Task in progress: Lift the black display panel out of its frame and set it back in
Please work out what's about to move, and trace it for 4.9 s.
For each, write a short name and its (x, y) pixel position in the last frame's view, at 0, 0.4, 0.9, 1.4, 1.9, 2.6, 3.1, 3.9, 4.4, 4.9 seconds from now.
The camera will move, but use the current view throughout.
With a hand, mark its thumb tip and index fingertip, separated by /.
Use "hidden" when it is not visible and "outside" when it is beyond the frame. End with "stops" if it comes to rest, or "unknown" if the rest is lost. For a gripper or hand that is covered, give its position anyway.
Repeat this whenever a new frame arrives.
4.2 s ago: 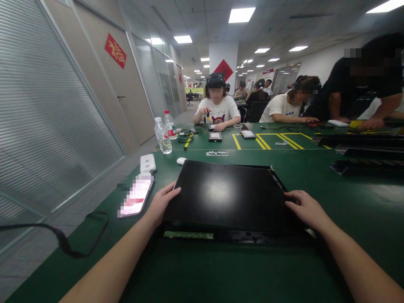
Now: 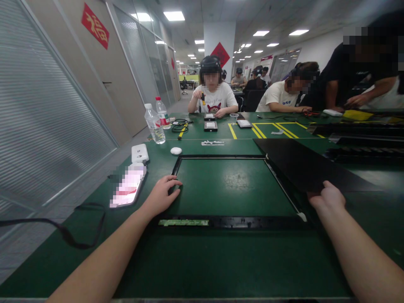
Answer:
black display panel: (307, 165) (307, 165) (293, 168) (277, 171) (237, 181) (211, 181) (211, 178) (221, 180) stops
left hand: (179, 190)/(182, 187) (179, 190)/(181, 187) (179, 189)/(180, 185) (171, 174)/(171, 171) (160, 173)/(169, 169) unknown

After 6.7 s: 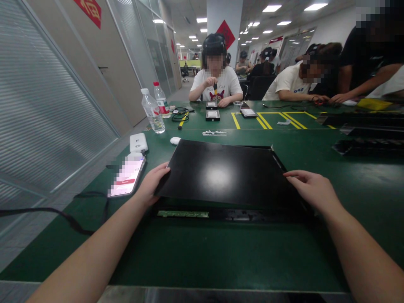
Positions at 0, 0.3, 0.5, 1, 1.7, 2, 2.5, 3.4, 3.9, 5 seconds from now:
left hand: (172, 169)/(177, 164) (174, 170)/(177, 164) (173, 170)/(176, 164) (173, 167)/(175, 164) (175, 170)/(176, 166) (176, 171)/(176, 167) (175, 173)/(175, 167) (177, 175)/(176, 172) (181, 179)/(175, 175) (182, 193)/(183, 176)

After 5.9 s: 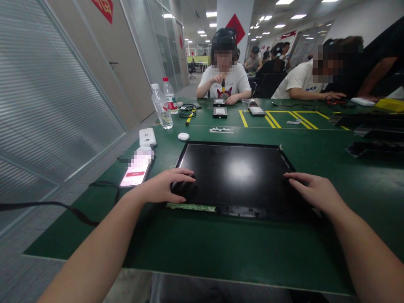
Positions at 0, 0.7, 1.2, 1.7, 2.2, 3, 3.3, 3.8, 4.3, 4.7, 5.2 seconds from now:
left hand: (184, 199)/(196, 183) (184, 199)/(195, 183) (190, 187)/(193, 174) (177, 172)/(182, 167) (174, 174)/(181, 169) (174, 175)/(181, 168) (175, 175)/(182, 166) (175, 171)/(179, 170) (175, 163)/(176, 156) (183, 164)/(172, 157) (183, 164)/(183, 157)
right hand: (289, 180)/(284, 178) (289, 180)/(284, 180) (292, 178)/(287, 177) (294, 180)/(292, 179) (300, 181)/(289, 177) stops

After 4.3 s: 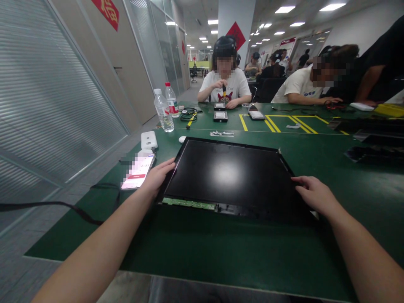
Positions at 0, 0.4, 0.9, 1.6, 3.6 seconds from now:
left hand: (176, 166)/(177, 159) (183, 168)/(173, 160) (184, 168)/(184, 161) (181, 162)/(182, 158) (171, 153)/(179, 166)

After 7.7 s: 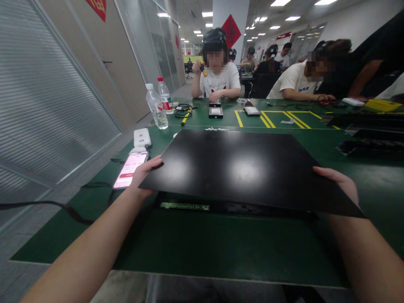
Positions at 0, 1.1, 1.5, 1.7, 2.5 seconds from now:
black display panel: (243, 167) (222, 168) (224, 168) stops
left hand: (163, 160)/(171, 154) (168, 161)/(173, 156) (172, 162)/(177, 157) (174, 163)/(178, 158) (178, 164)/(180, 157)
right hand: (309, 171)/(314, 170) (290, 171)/(293, 167) (292, 170)/(294, 168) (292, 170)/(294, 169) (289, 171)/(290, 171)

